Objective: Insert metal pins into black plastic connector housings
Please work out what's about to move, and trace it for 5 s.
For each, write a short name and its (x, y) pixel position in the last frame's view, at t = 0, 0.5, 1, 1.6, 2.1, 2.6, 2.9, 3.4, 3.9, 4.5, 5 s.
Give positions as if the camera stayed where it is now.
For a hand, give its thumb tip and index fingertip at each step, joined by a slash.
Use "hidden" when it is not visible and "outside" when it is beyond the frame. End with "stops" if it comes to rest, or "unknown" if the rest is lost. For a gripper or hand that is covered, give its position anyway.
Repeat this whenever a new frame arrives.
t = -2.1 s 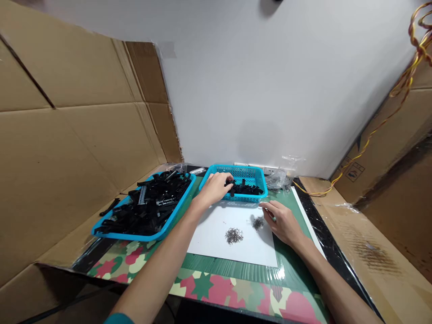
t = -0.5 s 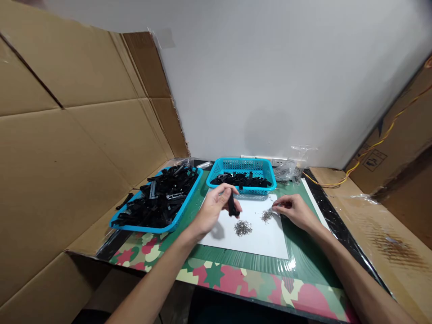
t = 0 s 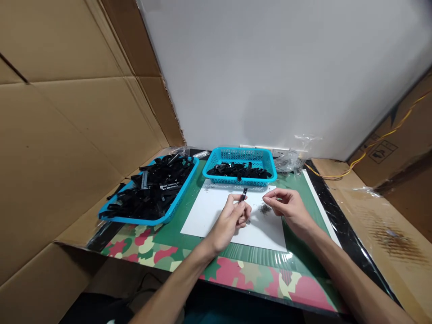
black plastic connector housing: (242, 197) (244, 202) (247, 209) (263, 231) (264, 232) (263, 230) (262, 229) (262, 231) (264, 229) (265, 230) (236, 217)
thin metal insertion tool: hidden hidden hidden hidden hidden hidden hidden (279, 206) (275, 208) (275, 210) (268, 208)
left hand: (249, 201)/(250, 202) (248, 206)/(245, 211) (248, 215)/(247, 202) (266, 242)/(270, 224) (265, 244)/(269, 230) (265, 242)/(269, 230) (263, 239)/(267, 230) (264, 240)/(267, 226) (264, 239)/(268, 228) (265, 240)/(269, 228) (240, 224)/(242, 216)
right hand: (263, 200)/(263, 201) (260, 204)/(259, 204) (261, 205)/(264, 206) (270, 223)/(274, 227) (272, 226)/(274, 230) (266, 224)/(271, 233) (269, 221)/(269, 225) (273, 209)/(275, 212) (268, 212)/(271, 217) (269, 212)/(271, 219) (261, 206)/(256, 209)

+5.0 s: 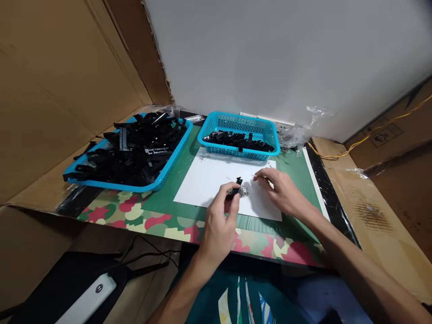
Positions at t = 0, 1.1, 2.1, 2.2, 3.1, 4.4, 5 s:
black plastic connector housing: (235, 189) (236, 186) (240, 188) (238, 190) (244, 191) (253, 199) (256, 206)
thin metal insertion tool: (267, 182) hidden (263, 203) (262, 205) (263, 211) hidden (278, 197)
left hand: (239, 196)/(241, 188) (241, 199)/(248, 201) (240, 201)/(232, 181) (242, 203)/(236, 181) (244, 207)/(245, 180) (246, 209)/(253, 191) (250, 211)/(249, 208)
right hand: (260, 179)/(254, 182) (244, 200)/(245, 202) (253, 195)/(253, 201) (251, 198)/(249, 202) (251, 205)/(248, 212) (260, 203)/(253, 209) (265, 194)/(251, 193)

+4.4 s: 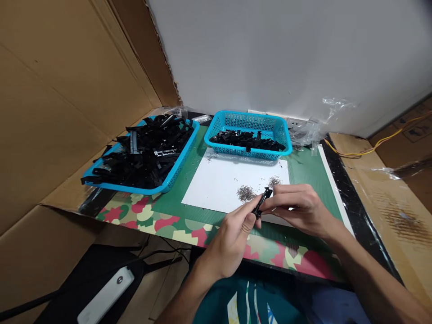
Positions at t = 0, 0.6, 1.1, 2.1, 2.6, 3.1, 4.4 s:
black plastic connector housing: (262, 202) (265, 209) (261, 212) (248, 165) (233, 134) hidden hidden
thin metal insertion tool: hidden (289, 200) (272, 191) (308, 169) (295, 179) (294, 170) hidden
left hand: (255, 214)/(262, 193) (259, 214)/(258, 210) (260, 216)/(262, 212) (244, 171)/(244, 166) (241, 136)/(240, 134) (167, 144)/(165, 139) (136, 109)/(139, 112)
right hand: (269, 207)/(261, 214) (275, 197)/(260, 195) (263, 201)/(264, 198) (295, 173)/(293, 171) (284, 178)/(281, 178) (291, 175)/(284, 165) (258, 188)/(257, 188)

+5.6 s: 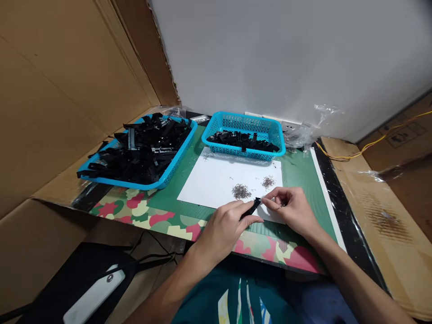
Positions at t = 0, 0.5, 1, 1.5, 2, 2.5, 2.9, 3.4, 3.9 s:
thin metal insertion tool: hidden hidden hidden hidden hidden hidden (272, 216) (266, 239) (262, 240)
left hand: (262, 218)/(261, 206) (262, 219)/(262, 210) (262, 219)/(262, 211) (262, 220)/(259, 213) (261, 220)/(258, 215) (261, 221)/(259, 213) (260, 221)/(259, 196) (244, 217)/(253, 197) (241, 217)/(253, 199)
right hand: (261, 200)/(264, 204) (262, 201)/(268, 210) (263, 203)/(264, 210) (260, 203)/(265, 215) (263, 202)/(264, 207) (262, 203)/(265, 209) (262, 211)/(262, 216) (258, 228)/(253, 229) (259, 224)/(254, 229)

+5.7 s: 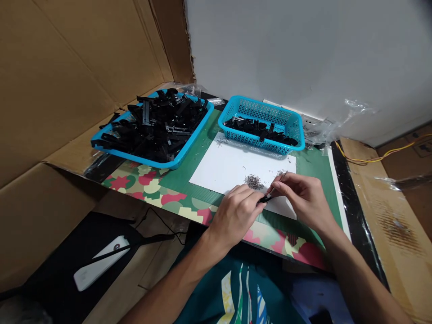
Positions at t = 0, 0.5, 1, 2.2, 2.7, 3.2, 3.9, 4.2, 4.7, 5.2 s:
black plastic connector housing: (264, 199) (265, 200) (270, 194) (256, 174) (250, 175) (250, 185) (262, 194) (265, 196) stops
thin metal insertion tool: (277, 183) (274, 186) (298, 166) (276, 168) (278, 176) (282, 183) (292, 189) (289, 193) (288, 193) (285, 194)
left hand: (263, 203)/(265, 199) (263, 204)/(266, 202) (265, 200)/(266, 195) (248, 182)/(252, 182) (248, 181)/(248, 182) (255, 188)/(259, 192) (266, 202)/(269, 190) (266, 204)/(271, 196) stops
right hand: (273, 184)/(272, 192) (271, 188)/(270, 197) (291, 168)/(284, 173) (268, 171)/(266, 171) (262, 183)/(264, 181) (261, 189)/(263, 182) (275, 187)/(274, 191) (276, 192)/(272, 196) stops

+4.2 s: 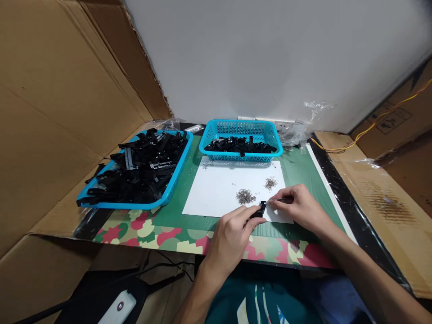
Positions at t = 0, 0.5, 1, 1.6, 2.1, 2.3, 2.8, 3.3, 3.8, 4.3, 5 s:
black plastic connector housing: (259, 210) (260, 212) (260, 212) (260, 212) (260, 211) (261, 211) (262, 210) (262, 209) (262, 210) (263, 209) (234, 168)
thin metal insertion tool: (282, 200) (281, 200) (279, 202) (277, 200) (278, 198) (277, 198) (276, 199) (279, 187) (271, 193) (272, 192) (279, 190)
left hand: (262, 218)/(265, 209) (264, 220)/(266, 209) (265, 220)/(267, 210) (265, 222)/(266, 214) (265, 222)/(265, 213) (265, 221)/(265, 211) (265, 220)/(266, 210) (266, 222)/(265, 212) (265, 220)/(265, 211) (264, 220)/(265, 212) (240, 173)/(240, 164)
right hand: (270, 203)/(268, 207) (268, 202)/(269, 209) (268, 202)/(266, 209) (266, 205)/(266, 213) (266, 202)/(265, 210) (267, 203)/(266, 208) (267, 203)/(266, 208) (274, 185)/(272, 189) (270, 186)/(271, 191) (270, 188)/(271, 193) (275, 188)/(275, 191)

